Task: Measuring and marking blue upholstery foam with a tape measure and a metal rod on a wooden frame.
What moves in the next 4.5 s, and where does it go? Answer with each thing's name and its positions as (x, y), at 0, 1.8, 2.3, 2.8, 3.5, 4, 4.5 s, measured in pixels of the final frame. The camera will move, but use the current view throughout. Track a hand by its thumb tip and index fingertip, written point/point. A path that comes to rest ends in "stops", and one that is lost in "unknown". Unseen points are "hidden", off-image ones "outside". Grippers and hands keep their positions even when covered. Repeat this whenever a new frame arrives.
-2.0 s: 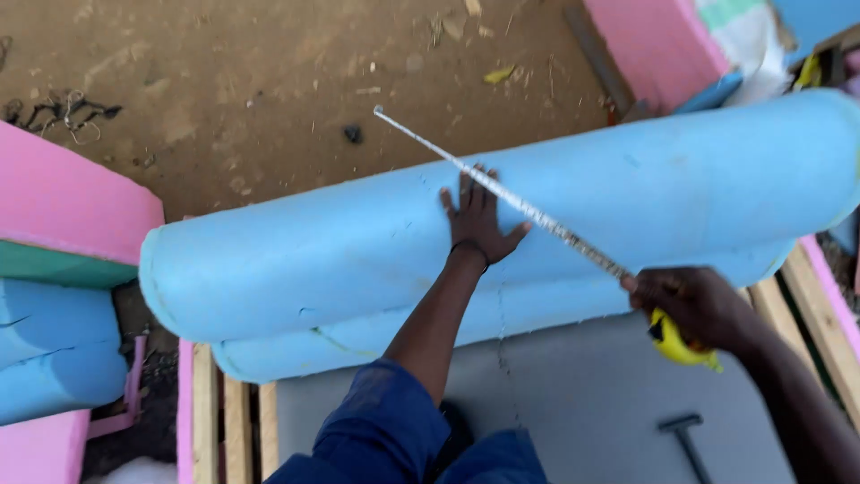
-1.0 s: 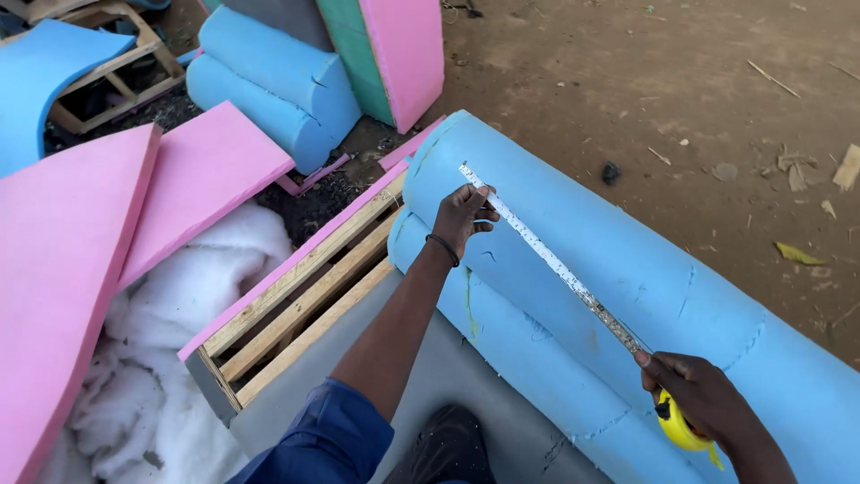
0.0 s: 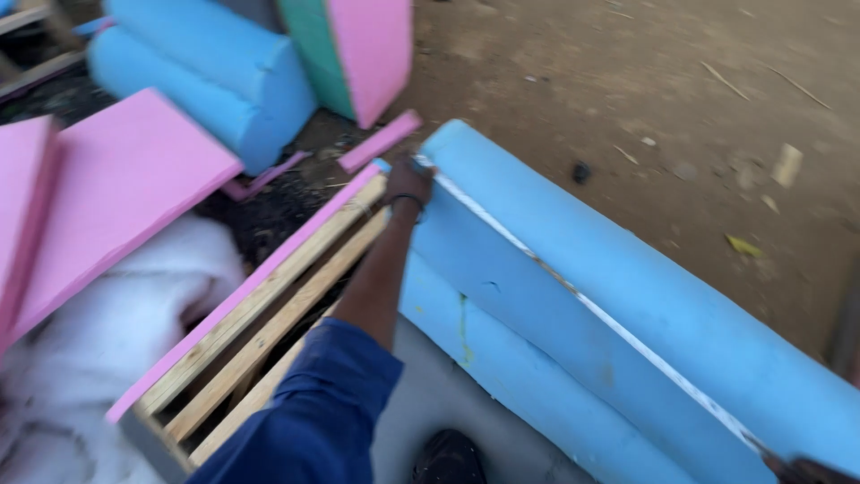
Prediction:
yellow tape measure: (766, 454) outside outside outside outside outside outside
left hand: (434, 165)/(415, 159) (449, 131)/(436, 109) unknown

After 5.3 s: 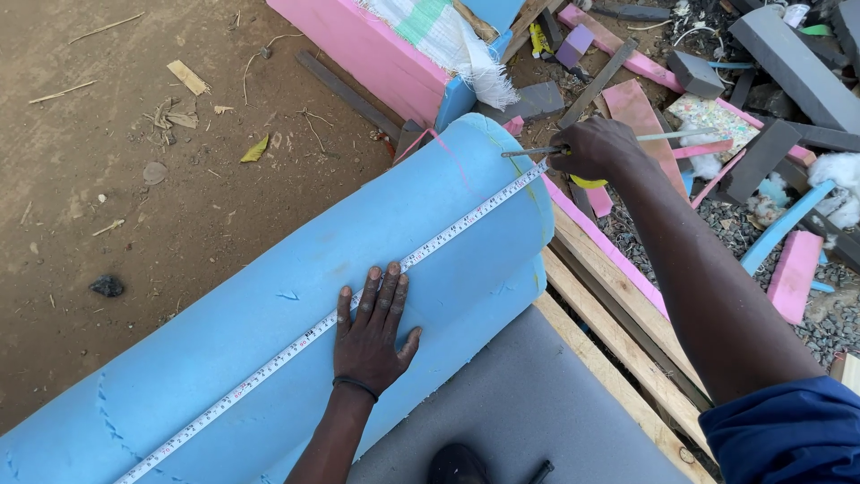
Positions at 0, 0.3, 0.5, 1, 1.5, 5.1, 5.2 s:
yellow tape measure: (587, 180) (578, 185) (578, 183) (576, 182) (577, 173) (313, 403) (377, 342)
thin flat metal rod: (611, 141) (558, 153) (552, 150) (548, 153) (536, 150) hidden (397, 254)
left hand: (418, 328)/(407, 278) (418, 327)/(407, 276) (420, 326)/(406, 275) (419, 324)/(404, 276) (417, 325)/(403, 276) (152, 439)/(48, 483) (159, 438)/(52, 482)
right hand: (545, 159)/(550, 148) (543, 162)/(539, 158) (548, 160)/(535, 147) (542, 160)/(529, 152) (538, 162)/(535, 159) unknown

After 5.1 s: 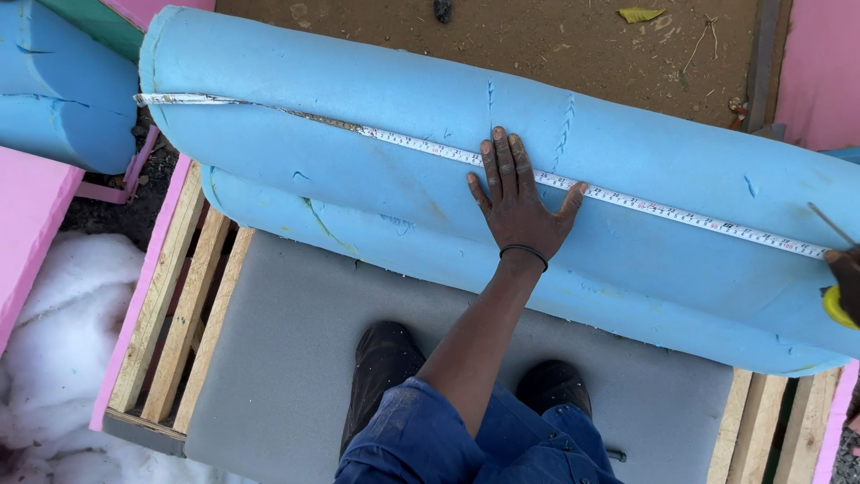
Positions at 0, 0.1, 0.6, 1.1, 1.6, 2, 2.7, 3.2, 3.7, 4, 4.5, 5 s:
yellow tape measure: (840, 307) (805, 299) (631, 235) (607, 233) (614, 233) (614, 230) (629, 238) (535, 254) (472, 258) (451, 258) (393, 296) (378, 310)
thin flat metal rod: hidden (817, 245) (677, 225) (659, 274) (563, 308) (550, 301) (556, 279) (550, 272) (533, 280) (523, 296) (561, 242) (555, 256)
left hand: (585, 181)/(515, 136) (584, 183)/(513, 138) (588, 186)/(510, 139) (588, 189)/(507, 142) (559, 182)/(506, 138) (526, 170)/(507, 134) (557, 189)/(526, 175) (527, 221)/(502, 204) (477, 234)/(458, 219) (437, 244)/(416, 236) (372, 287)/(356, 286) (355, 307)/(340, 303)

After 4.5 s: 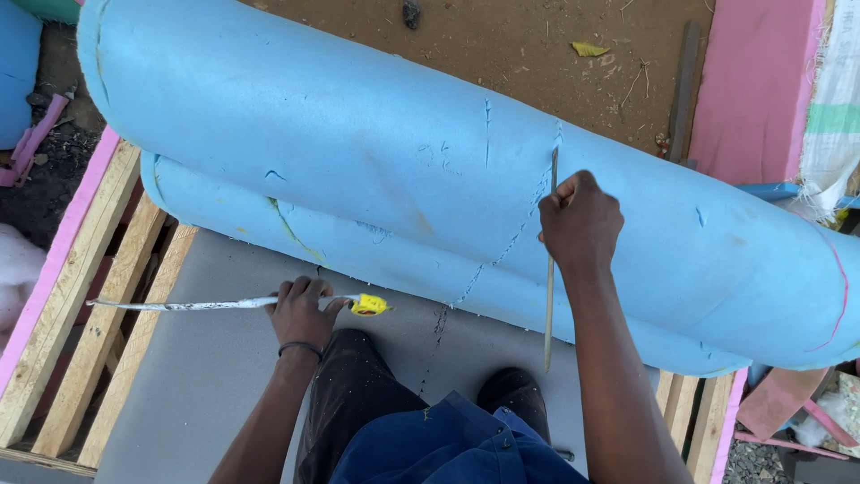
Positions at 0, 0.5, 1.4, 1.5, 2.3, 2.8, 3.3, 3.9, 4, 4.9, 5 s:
yellow tape measure: (368, 305) (348, 320) (368, 322) (380, 316) (362, 328) (391, 318) (396, 317) stops
thin flat metal rod: (551, 259) (547, 273) (488, 329) (456, 319) (436, 332) (497, 321) (500, 297) (500, 301) (490, 310) (481, 332) (486, 325)
left hand: (346, 296)/(328, 295) (323, 317)/(307, 313) (348, 313)/(330, 307) (351, 308)/(333, 302) (344, 324)/(340, 321) (373, 313)/(371, 310) (378, 312)/(377, 309) stops
right hand: (556, 202)/(558, 200) (551, 217)/(554, 216) (463, 305)/(471, 304) (426, 320)/(441, 320) (403, 319)/(406, 310) (506, 276)/(511, 270) (515, 242)/(522, 246) (513, 251)/(519, 255) (504, 262)/(510, 265) (496, 283)/(500, 288) (499, 278)/(503, 284)

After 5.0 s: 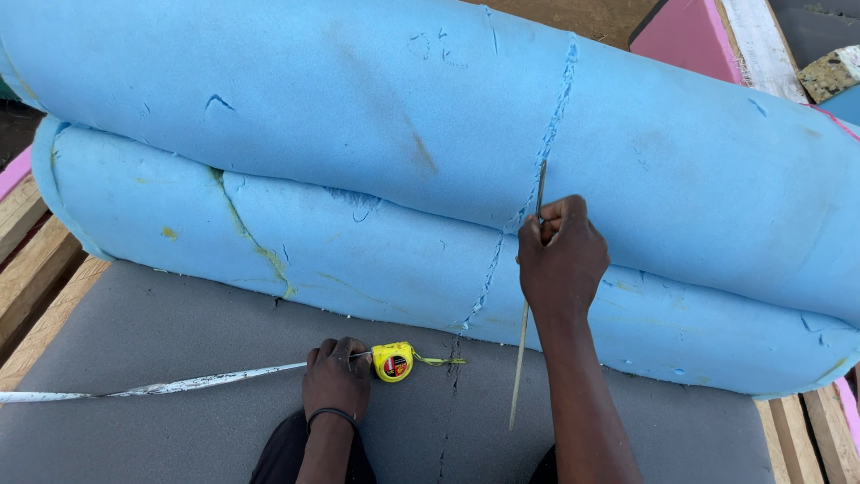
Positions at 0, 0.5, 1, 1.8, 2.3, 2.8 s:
thin flat metal rod: (527, 296) (503, 325) (495, 322) (487, 340) (487, 345) (474, 394)
right hand: (533, 218)/(541, 223) (511, 255)/(520, 259) (503, 264)/(513, 270) (499, 286)/(504, 286) (497, 283)/(503, 282) (462, 390)/(475, 393)

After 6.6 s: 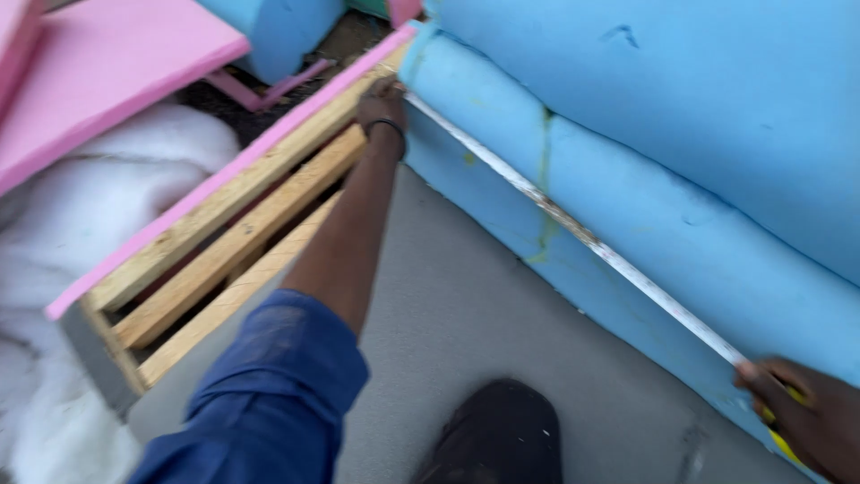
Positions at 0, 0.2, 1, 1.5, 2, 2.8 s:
yellow tape measure: (785, 419) (769, 402) outside outside outside outside
right hand: (737, 357)/(737, 397) (735, 350)/(733, 383) outside outside (859, 389)/outside (859, 386)/outside

